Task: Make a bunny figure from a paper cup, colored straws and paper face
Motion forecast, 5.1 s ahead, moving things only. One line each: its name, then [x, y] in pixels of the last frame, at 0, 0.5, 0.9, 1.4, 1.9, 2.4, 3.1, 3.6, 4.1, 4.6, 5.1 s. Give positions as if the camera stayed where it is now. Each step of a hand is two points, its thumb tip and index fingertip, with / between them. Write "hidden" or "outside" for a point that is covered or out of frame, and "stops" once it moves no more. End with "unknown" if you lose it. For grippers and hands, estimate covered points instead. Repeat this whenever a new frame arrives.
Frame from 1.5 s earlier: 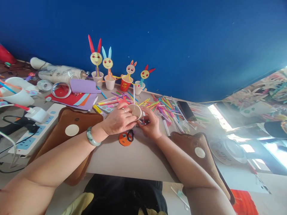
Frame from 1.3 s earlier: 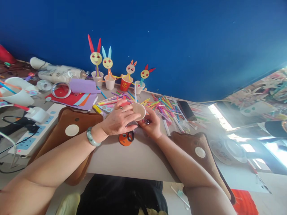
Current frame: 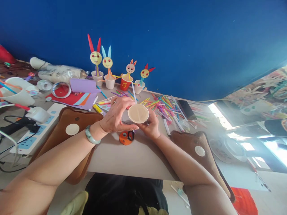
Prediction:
white paper cup: [138, 114] [132, 120] [131, 121] [131, 121] [132, 118] [130, 121] [130, 122] [130, 121] [132, 119] [138, 113] [140, 113]
pale lilac straw: [134, 94] [125, 99] [125, 99] [126, 100] [125, 97] [125, 100] [126, 100] [127, 99] [128, 98] [140, 92] [140, 91]
left hand: [138, 131]/[136, 104] [129, 101]/[124, 88] [130, 100]/[127, 99] [131, 102]/[128, 100] [130, 102]/[130, 103] [130, 103]/[127, 108] [131, 104]/[128, 110] [131, 104]/[129, 110] [131, 105]/[129, 109] [129, 104]/[127, 105] [133, 121]/[138, 122]
right hand: [134, 122]/[141, 110] [130, 127]/[134, 114] [129, 128]/[133, 114] [129, 128]/[132, 114] [131, 125]/[135, 112] [130, 127]/[133, 114] [130, 127]/[133, 114] [129, 128]/[133, 114] [130, 127]/[134, 113] [136, 119]/[141, 109] [135, 119]/[141, 108]

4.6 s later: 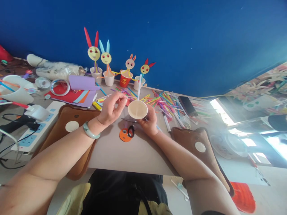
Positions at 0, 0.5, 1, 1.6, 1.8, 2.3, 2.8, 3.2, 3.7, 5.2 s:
white paper cup: [138, 110] [140, 110] [133, 103] [130, 103] [130, 103] [131, 104] [129, 103] stops
pale lilac straw: [139, 88] [139, 87] [128, 88] [123, 93] [122, 93] [124, 94] [120, 92] hidden hidden hidden
small dark thread snips: [145, 119] [145, 119] [145, 117] [136, 112] stops
left hand: [128, 100]/[127, 101] [133, 118]/[138, 119] [132, 109]/[130, 112] [126, 105]/[124, 108] [126, 106]/[124, 109] [127, 107]/[123, 112] [128, 107]/[126, 112] [129, 107]/[127, 112] stops
right hand: [135, 116]/[141, 106] [135, 116]/[142, 105] [136, 114]/[143, 103] [135, 114]/[136, 116] stops

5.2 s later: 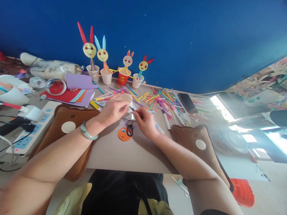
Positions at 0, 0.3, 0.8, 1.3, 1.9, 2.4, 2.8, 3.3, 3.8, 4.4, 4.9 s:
white paper cup: [126, 102] [125, 102] [126, 102] [126, 102] [127, 102] [127, 101] [127, 101] [123, 98] [133, 106] [135, 106] [142, 99]
small dark thread snips: [134, 110] [133, 110] [134, 111] [134, 111] [134, 111] [134, 111] [137, 112] [139, 111] [142, 116] [145, 116] [154, 111]
left hand: [126, 105]/[127, 110] [126, 106]/[126, 111] [127, 106]/[127, 111] [128, 107]/[129, 110] [128, 106]/[131, 109] [128, 106]/[131, 108] [128, 107]/[130, 109] [125, 102]/[127, 104] [134, 109]/[132, 109] [127, 102]/[130, 101] [122, 101]/[123, 101]
right hand: [133, 111]/[136, 115] [132, 110]/[136, 116] [133, 111]/[137, 116] [133, 111]/[137, 116] [132, 109]/[137, 116] [133, 110]/[137, 116] [133, 111]/[137, 116] [134, 111]/[139, 112] [132, 114]/[142, 116] [135, 115]/[144, 116] [142, 107]/[155, 111]

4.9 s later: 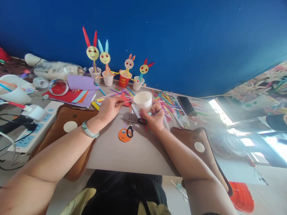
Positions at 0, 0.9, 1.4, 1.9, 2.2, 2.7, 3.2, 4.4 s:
white paper cup: [143, 101] [137, 106] [136, 107] [135, 109] [135, 112] [132, 110] [130, 106] [133, 110]
small dark thread snips: [154, 113] [143, 120] [142, 120] [141, 120] [140, 122] [144, 115] [137, 111] [138, 111]
left hand: [123, 102]/[124, 102] [134, 111]/[133, 109] [133, 112]/[132, 112] [132, 108]/[131, 108] [134, 109]/[133, 110] [131, 105]/[129, 107] [129, 103]/[127, 105] [134, 107]/[131, 108]
right hand: [142, 109]/[155, 113] [138, 113]/[142, 117] [136, 115]/[141, 118] [130, 118]/[141, 119] [128, 120]/[141, 121] [134, 113]/[146, 116] [135, 113]/[138, 115] [137, 113]/[143, 116]

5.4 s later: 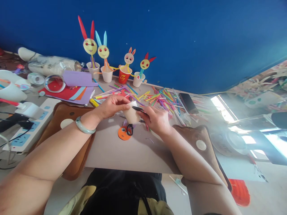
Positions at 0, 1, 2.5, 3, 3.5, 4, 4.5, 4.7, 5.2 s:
white paper cup: [131, 112] [133, 107] [134, 107] [136, 106] [132, 105] [124, 100] [127, 102] [130, 101] [135, 96]
small dark thread snips: [138, 109] [145, 110] [147, 108] [147, 110] [143, 108] [146, 107] [144, 113] [141, 114] [148, 102]
left hand: [135, 106]/[133, 107] [133, 102]/[129, 104] [130, 107]/[130, 109] [132, 108]/[131, 110] [129, 105]/[127, 106] [120, 100]/[119, 101] [122, 102]/[121, 102] [124, 101]/[123, 102] [131, 97]/[128, 99]
right hand: [139, 112]/[143, 115] [136, 112]/[145, 111] [140, 109]/[142, 99] [140, 109]/[142, 102] [138, 109]/[140, 101] [143, 106]/[142, 102] [140, 113]/[138, 110] [137, 114]/[134, 113] [146, 99]/[142, 105]

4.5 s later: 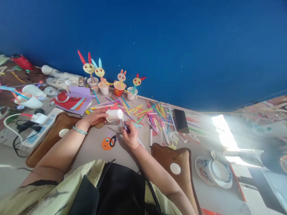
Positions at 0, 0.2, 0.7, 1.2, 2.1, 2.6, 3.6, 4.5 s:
white paper cup: [114, 115] [116, 116] [117, 114] [120, 116] [119, 118] stops
small dark thread snips: [126, 127] [124, 128] [128, 120] [131, 120] [129, 121] [132, 124] [125, 129] [126, 130]
left hand: [109, 115]/[110, 114] [110, 116]/[111, 115] [114, 114]/[113, 114] [117, 121]/[116, 121] [116, 126]/[119, 125] [117, 125]/[118, 126] [117, 125]/[118, 125] [117, 126]/[120, 128]
right hand: [123, 127]/[122, 124] [120, 127]/[118, 126] [124, 118]/[124, 121] [123, 118]/[126, 119] [122, 119]/[122, 119] [121, 121]/[126, 119] [120, 124]/[119, 123] [121, 125]/[120, 125]

